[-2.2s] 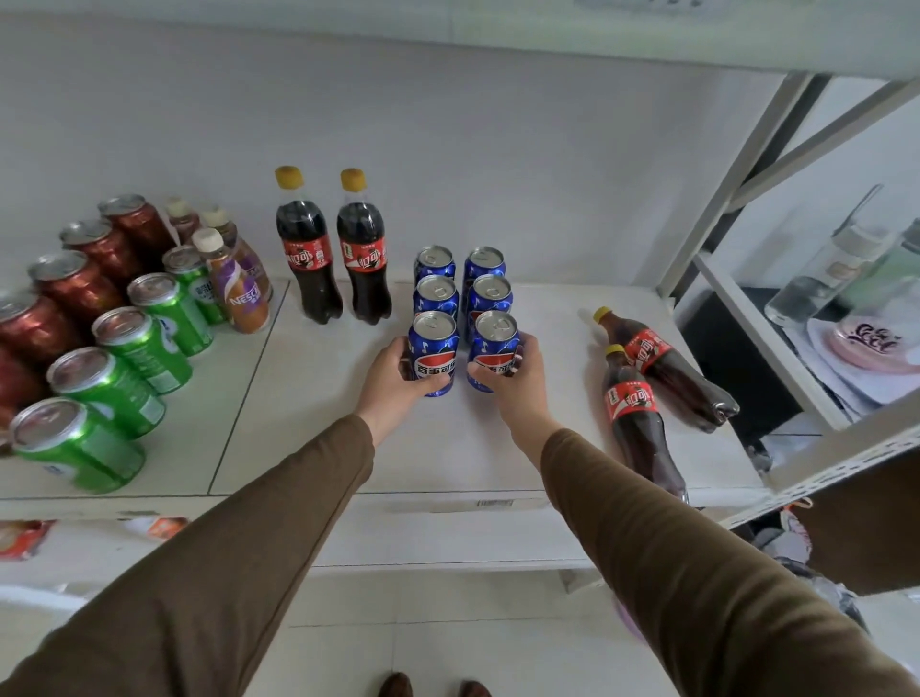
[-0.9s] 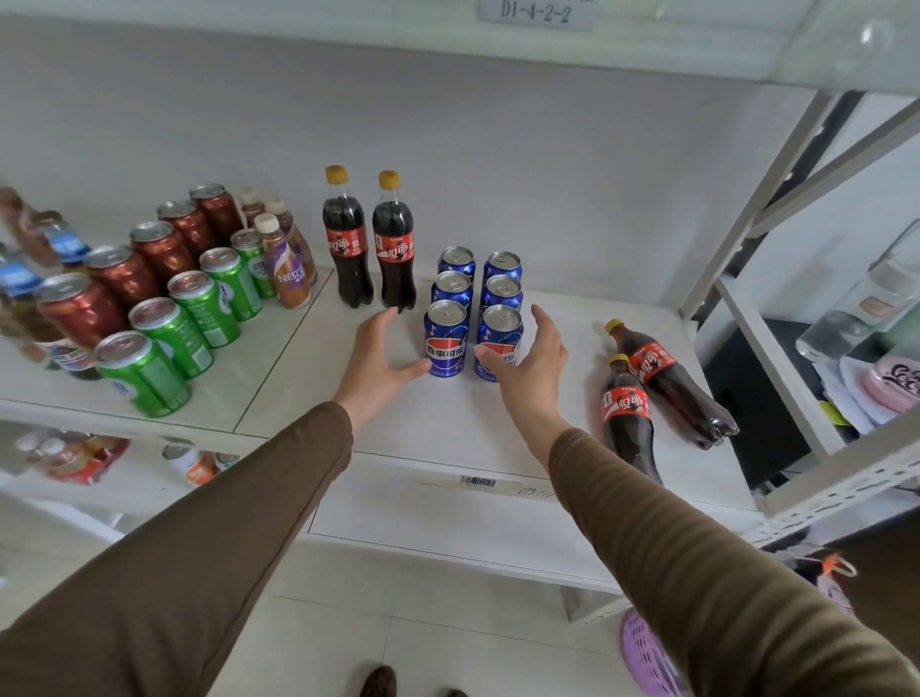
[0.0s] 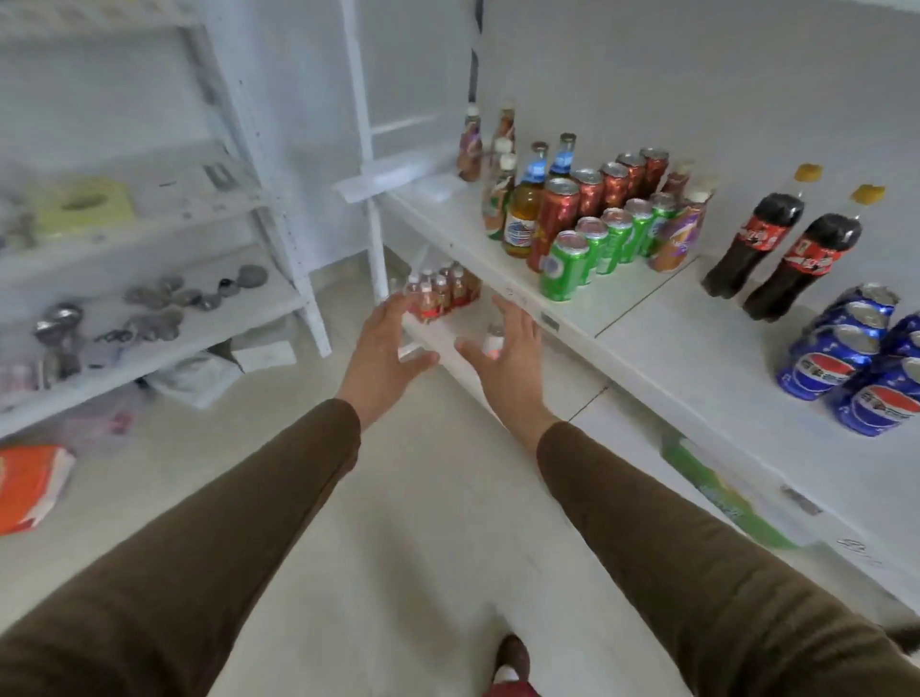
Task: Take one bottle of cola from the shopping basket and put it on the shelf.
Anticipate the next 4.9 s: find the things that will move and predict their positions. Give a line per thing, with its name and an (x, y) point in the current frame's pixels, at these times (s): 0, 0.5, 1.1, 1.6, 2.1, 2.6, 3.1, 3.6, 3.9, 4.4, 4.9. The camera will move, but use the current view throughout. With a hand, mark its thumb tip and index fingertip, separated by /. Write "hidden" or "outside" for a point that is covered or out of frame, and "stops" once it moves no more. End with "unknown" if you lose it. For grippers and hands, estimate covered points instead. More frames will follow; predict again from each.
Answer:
left hand: (436, 353)/(411, 296) (141, 419)/(89, 378) outside outside outside outside outside outside outside outside outside
right hand: (458, 342)/(492, 301) (168, 390)/(192, 342) outside outside outside outside outside outside outside outside outside

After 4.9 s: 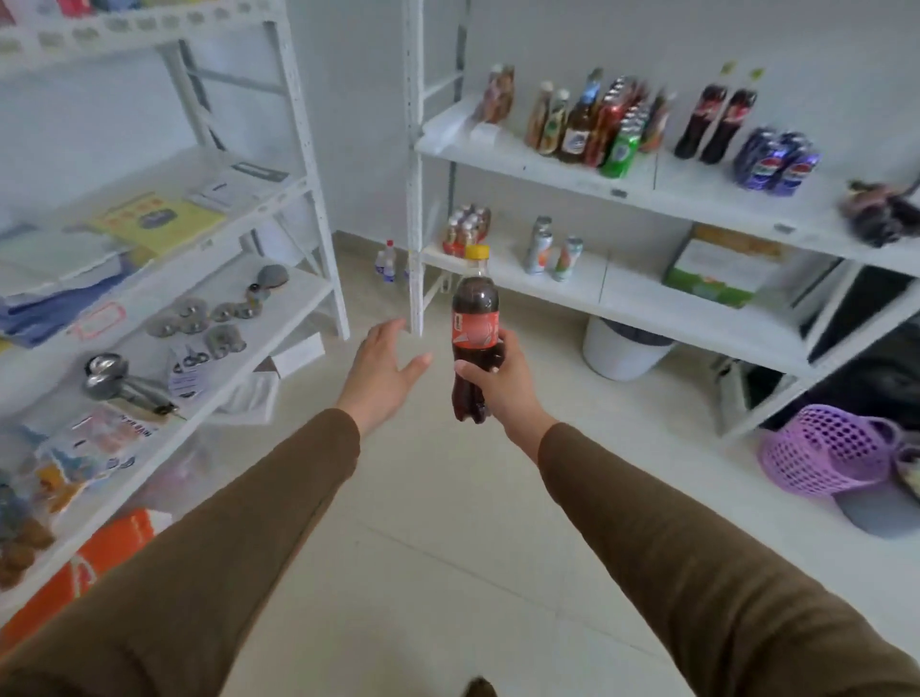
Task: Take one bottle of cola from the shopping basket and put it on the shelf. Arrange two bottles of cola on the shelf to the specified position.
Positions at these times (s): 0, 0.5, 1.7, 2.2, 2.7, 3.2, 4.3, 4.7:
cola bottle with yellow cap: (476, 335) (644, 260) (725, 131) (707, 125) stops
left hand: (426, 353)/(403, 318) (600, 265)/(585, 240) (705, 149)/(691, 138) (699, 138)/(687, 127) (702, 139)/(688, 129) (744, 130)/(736, 114) (903, 213)/(871, 221) (886, 202)/(868, 198)
right hand: (457, 365)/(483, 330) (625, 279)/(648, 259) (712, 145)/(732, 130) (695, 141)/(712, 123) (695, 141)/(712, 121) (746, 126)/(770, 103) (885, 211)/(896, 210) (890, 194)/(897, 193)

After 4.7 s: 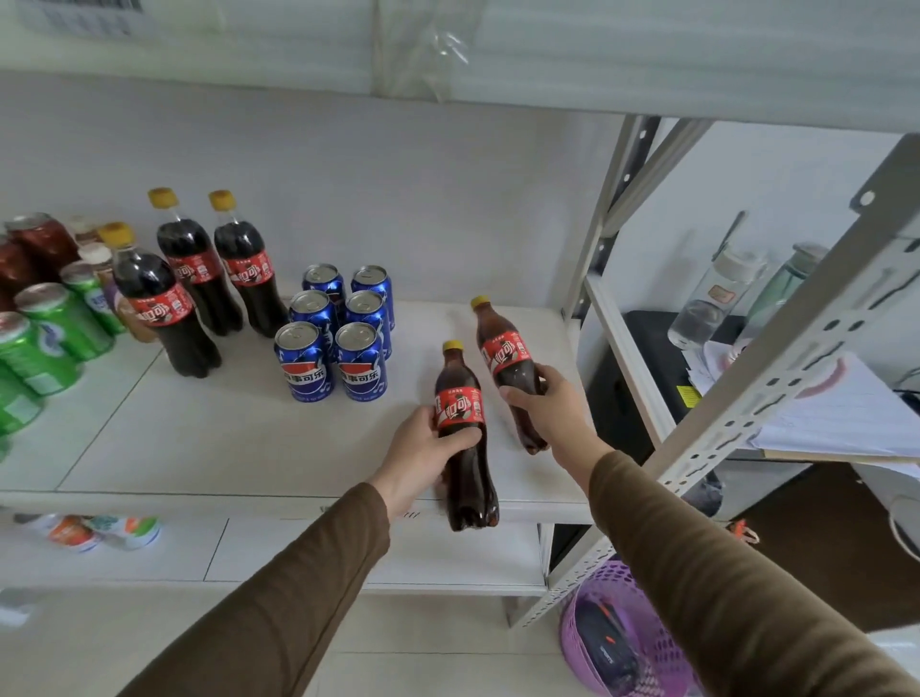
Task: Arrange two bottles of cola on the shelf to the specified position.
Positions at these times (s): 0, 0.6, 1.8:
cola bottle with yellow cap: (461, 428) (165, 380) (102, 345)
cola bottle with yellow cap: (510, 368) (253, 328) (231, 305)
left hand: (479, 431)/(461, 413) (193, 406)/(164, 351) (137, 381)/(103, 317)
right hand: (503, 385)/(526, 366) (243, 371)/(267, 327) (216, 343)/(252, 298)

